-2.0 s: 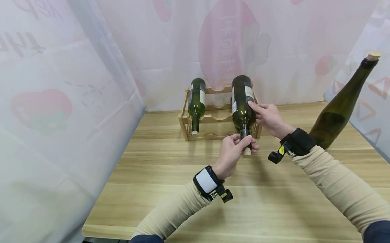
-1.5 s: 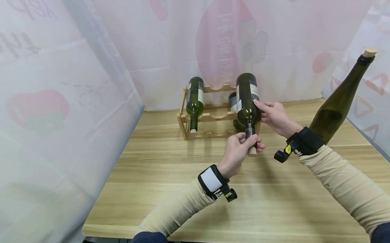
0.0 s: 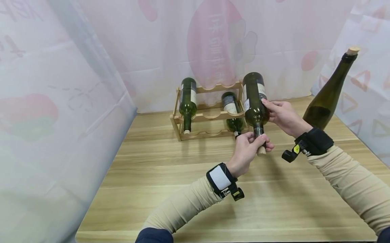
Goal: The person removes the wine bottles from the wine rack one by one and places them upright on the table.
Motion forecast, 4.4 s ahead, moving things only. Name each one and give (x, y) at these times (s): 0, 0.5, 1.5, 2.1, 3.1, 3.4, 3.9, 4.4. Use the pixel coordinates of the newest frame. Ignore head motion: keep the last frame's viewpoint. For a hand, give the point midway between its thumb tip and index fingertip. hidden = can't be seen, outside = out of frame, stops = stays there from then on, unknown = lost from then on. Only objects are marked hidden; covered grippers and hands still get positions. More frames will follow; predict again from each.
dark olive labeled wine bottle: (255, 105) (260, 106) (266, 106) (269, 106) (274, 108) (277, 109) (276, 112) (274, 112)
left hand: (262, 136) (267, 138) (275, 139) (276, 136) (276, 133) (277, 131) (273, 124) (253, 120)
right hand: (255, 103) (259, 104) (266, 105) (270, 105) (266, 119) (264, 120) (266, 119) (266, 113)

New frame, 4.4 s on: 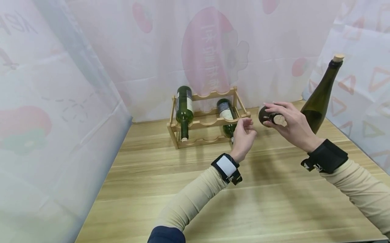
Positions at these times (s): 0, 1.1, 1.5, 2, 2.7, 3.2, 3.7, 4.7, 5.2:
dark olive labeled wine bottle: (269, 116) (272, 116) (274, 118) (277, 122) (282, 123) (288, 123) (294, 123) (301, 123) (304, 124)
left hand: (249, 125) (263, 122) (266, 125) (268, 128) (274, 129) (279, 128) (284, 128) (292, 129) (294, 130)
right hand: (261, 117) (266, 105) (270, 101) (275, 98) (281, 99) (286, 99) (291, 99) (301, 98) (303, 99)

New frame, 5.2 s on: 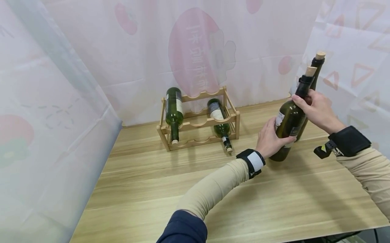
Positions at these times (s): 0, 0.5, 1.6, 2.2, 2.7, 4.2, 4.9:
dark olive labeled wine bottle: (291, 122) (294, 122) (299, 121) (301, 120) (302, 119) (313, 119) (315, 119)
left hand: (282, 127) (284, 128) (289, 129) (291, 127) (293, 127) (302, 126) (304, 127)
right hand: (289, 97) (292, 98) (297, 97) (297, 97) (298, 96) (308, 95) (309, 96)

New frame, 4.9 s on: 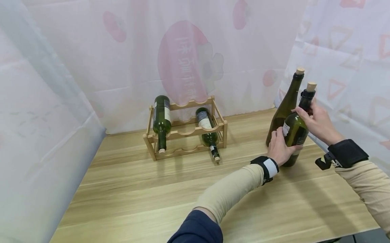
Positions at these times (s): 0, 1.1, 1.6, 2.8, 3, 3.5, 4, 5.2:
left hand: (287, 136) (289, 139) (290, 141) (290, 141) (290, 141) (280, 141) (256, 134) (231, 131)
right hand: (291, 106) (294, 111) (297, 113) (296, 117) (299, 117) (301, 125) (265, 128) (242, 130)

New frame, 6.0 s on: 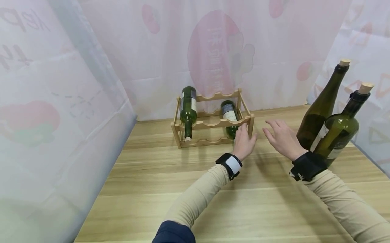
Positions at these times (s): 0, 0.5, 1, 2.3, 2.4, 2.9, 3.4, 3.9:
left hand: (245, 127) (236, 129) (232, 130) (224, 132) (223, 132) (220, 134) (215, 135) (208, 137)
right hand: (260, 125) (255, 126) (249, 127) (238, 129) (238, 129) (238, 129) (236, 131) (236, 132)

